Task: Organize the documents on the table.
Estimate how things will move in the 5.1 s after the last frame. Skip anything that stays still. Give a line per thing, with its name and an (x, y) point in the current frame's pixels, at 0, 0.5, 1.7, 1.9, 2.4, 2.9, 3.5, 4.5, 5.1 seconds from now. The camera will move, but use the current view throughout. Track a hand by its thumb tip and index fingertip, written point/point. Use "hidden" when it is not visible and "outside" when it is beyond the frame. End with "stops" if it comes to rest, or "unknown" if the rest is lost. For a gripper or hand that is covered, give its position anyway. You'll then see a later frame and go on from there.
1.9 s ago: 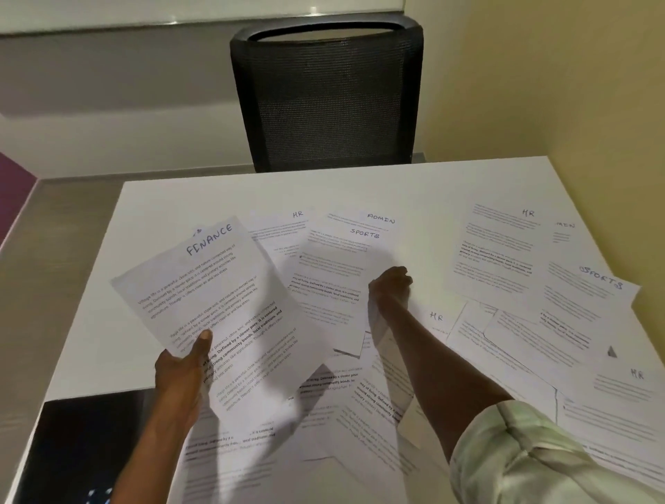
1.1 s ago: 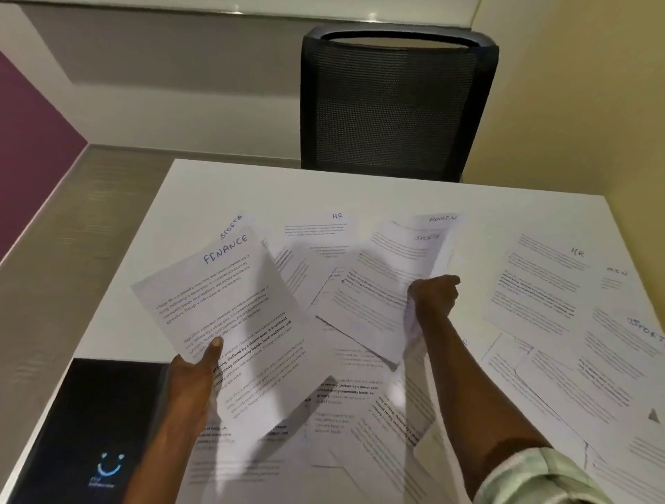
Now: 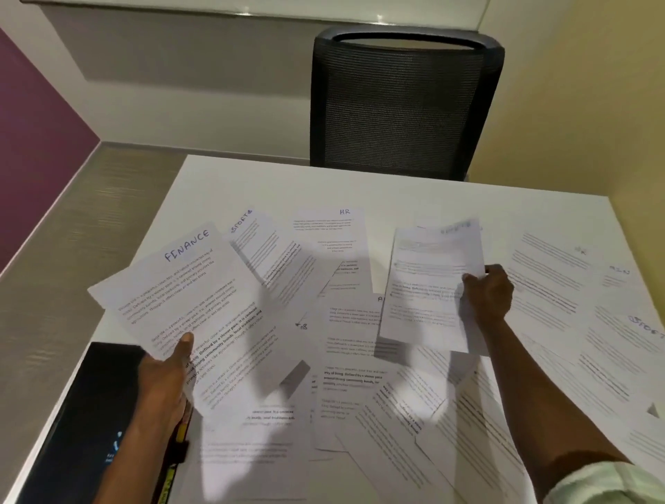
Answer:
stack of FINANCE sheets: (199, 324) (143, 343) (113, 382) (118, 390) (106, 401) (100, 410) (154, 380) (252, 351) (255, 367)
SPORTS sheet: (431, 286) (416, 296) stops
ADMIN sheet: (436, 275) (453, 274) stops
SPORTS sheet: (279, 265) (279, 265) (275, 247) (305, 235) (314, 242) stops
SPORTS sheet: (255, 416) (255, 416) (255, 416) (255, 416) (233, 428) (216, 493) stops
HR sheet: hidden hidden (260, 380) (260, 380) (230, 398) (232, 399) hidden hidden hidden
SPORTS sheet: (488, 436) (488, 436) (488, 436) (488, 436) (488, 436) (488, 436) (488, 436) (488, 436) (531, 500)
HR sheet: (410, 436) (410, 436) (410, 436) (410, 436) (410, 436) (410, 436) (410, 436) (374, 448) (425, 454)
ADMIN sheet: (353, 369) (353, 369) (353, 369) (353, 369) (353, 369) (353, 369) (328, 379) hidden hidden
left hand: (193, 338)/(181, 326) (136, 355)/(124, 342) (106, 397)/(96, 385) (110, 405)/(96, 394) (100, 423)/(91, 411) (96, 434)/(95, 413) (144, 399)/(139, 388) (241, 371)/(226, 348) (243, 394)/(228, 368)
right hand: (473, 278)/(487, 277) (305, 284)/(332, 259) (317, 272)/(331, 264) (347, 256)/(361, 246) (232, 392)/(231, 342) (282, 360)/(291, 341) (269, 423)/(283, 390) (341, 440)/(355, 411) (430, 405)/(448, 363)

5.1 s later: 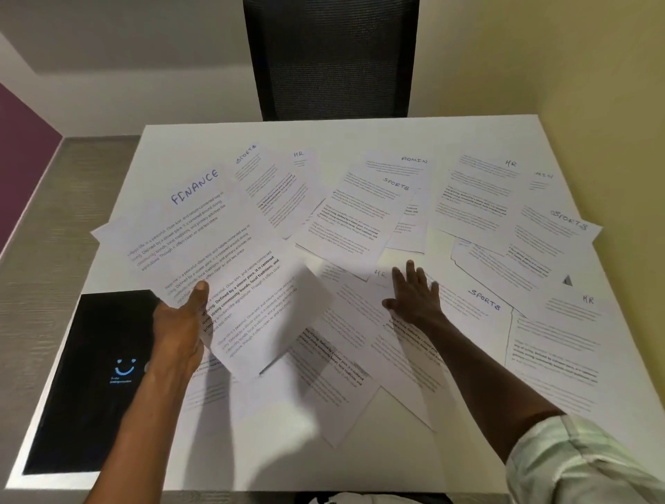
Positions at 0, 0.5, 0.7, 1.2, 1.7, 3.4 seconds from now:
stack of FINANCE sheets: (216, 268) (213, 271) (220, 274) (257, 262) (286, 237) (298, 234)
SPORTS sheet: (457, 348) (447, 367) (450, 365) (453, 365) (467, 352) hidden
HR sheet: (379, 338) (368, 370) (370, 372) (368, 365) (368, 365) hidden
left hand: (208, 286)/(194, 272) (207, 288)/(191, 275) (212, 292)/(197, 280) (251, 280)/(241, 262) (281, 253)/(266, 238) (293, 236)/(279, 234)
right hand: (382, 303)/(397, 269) (384, 312)/(399, 286) (381, 327)/(394, 297) (461, 349)/(523, 343) (471, 333)/(477, 331) (525, 274)/(560, 291)

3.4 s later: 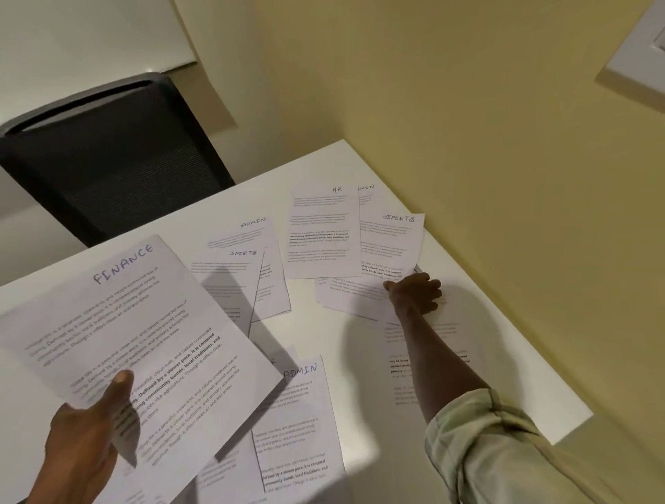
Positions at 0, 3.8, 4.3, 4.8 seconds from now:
stack of FINANCE sheets: (130, 369) (162, 356) (171, 348) (179, 341)
single FINANCE sheet: hidden (424, 252) (451, 231) (449, 260)
SPORTS sheet: (387, 260) (320, 435) stops
left hand: (112, 381)/(111, 378) (151, 356)/(149, 366) unknown
right hand: (384, 283)/(418, 284) (440, 252)/(442, 264) (488, 259)/(487, 253) (484, 289)/(487, 292)

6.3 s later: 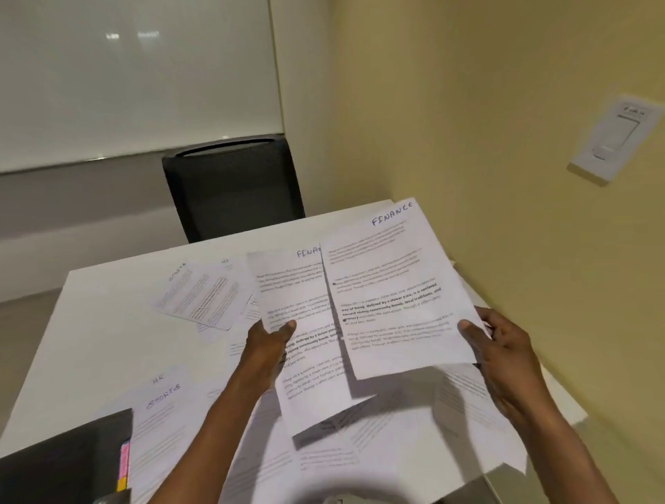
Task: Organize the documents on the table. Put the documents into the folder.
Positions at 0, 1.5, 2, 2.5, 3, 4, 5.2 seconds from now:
stack of FINANCE sheets: (306, 338) (359, 317) (357, 351) (324, 335) (219, 403) (208, 446) outside
black smiley folder: (62, 473) (62, 473) (62, 473) (62, 473) (62, 473) outside outside
left hand: (295, 325)/(291, 318) (349, 330)/(337, 318) (346, 366)/(333, 356) (302, 341)/(293, 332) (198, 411)/(186, 403) outside outside
right hand: (463, 323)/(455, 309) (388, 319)/(390, 302) (379, 359)/(379, 342) (346, 323)/(343, 304) (239, 397)/(243, 368) (225, 443)/(240, 411) (39, 493)/(51, 470)

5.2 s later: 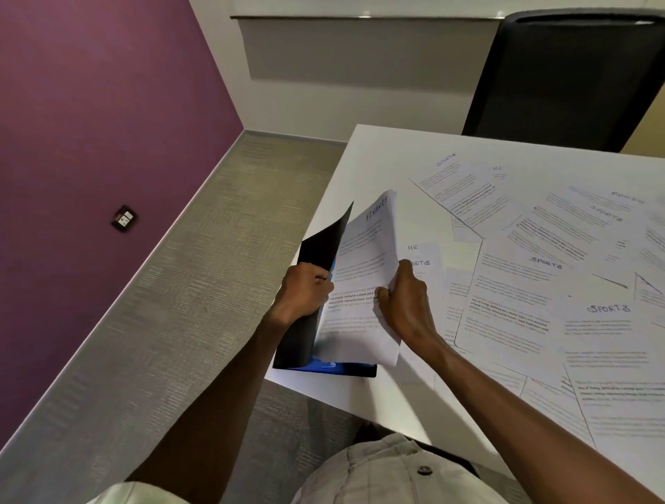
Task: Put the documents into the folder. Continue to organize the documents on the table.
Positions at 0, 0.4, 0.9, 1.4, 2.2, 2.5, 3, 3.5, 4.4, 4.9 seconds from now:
stack of FINANCE sheets: (362, 291) (333, 292) (321, 298) (343, 310) hidden hidden hidden hidden hidden hidden
black smiley folder: (317, 301) (332, 305) (328, 305) (334, 308) (330, 303) stops
SPORTS sheet: (418, 312) (418, 312) (418, 312) (418, 312) (413, 321) (448, 328) (475, 330) (480, 311) stops
HR sheet: (414, 293) (414, 293) (414, 293) (414, 293) (411, 304) (443, 313) (448, 320) (438, 327) (442, 321) (462, 283)
left hand: (322, 287)/(312, 295) (321, 282)/(317, 294) (313, 289)/(304, 297) (335, 292)/(328, 303) (375, 321)/(360, 326) (364, 308)/(368, 314) (412, 286)/(414, 284) (431, 264)/(418, 249) (454, 257)/(444, 264) (485, 221)/(482, 218)
right hand: (384, 285)/(393, 275) (338, 286)/(349, 279) (323, 315)/(329, 300) (377, 315)/(384, 295) (428, 369)/(432, 341) (471, 376)/(469, 358) (481, 348)/(473, 315) (501, 375)/(477, 336) (491, 372)/(477, 333) (498, 367)/(492, 329)

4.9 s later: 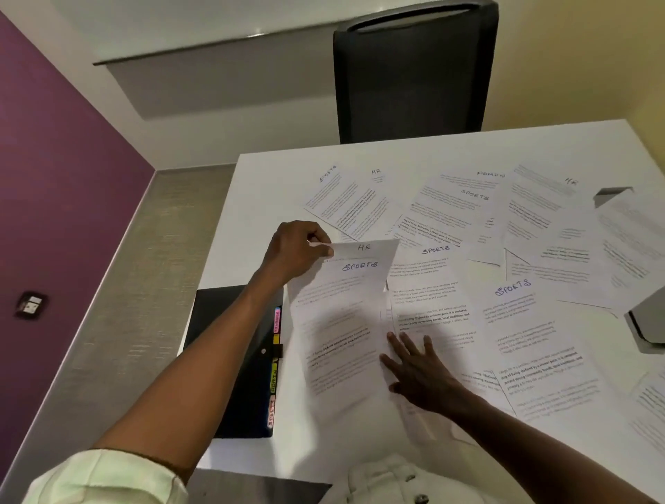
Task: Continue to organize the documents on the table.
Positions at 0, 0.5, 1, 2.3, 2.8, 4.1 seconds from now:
HR sheet: (343, 307) (340, 257) (376, 242) (363, 316) (445, 323) (516, 308)
SPORTS sheet: (540, 351) (540, 351) (540, 351) (568, 360) (614, 384) (614, 384)
HR sheet: (649, 400) (649, 400) (649, 400) (649, 400) outside outside
left hand: (331, 251)/(326, 249) (313, 219)/(313, 222) (337, 203)/(338, 203) (329, 305)/(324, 289) (405, 303)/(400, 296) (477, 282)/(477, 272)
right hand: (391, 383)/(381, 345) (388, 298)/(400, 276) (400, 258)/(439, 208) (505, 374)/(523, 335) (624, 366)/(640, 358) outside

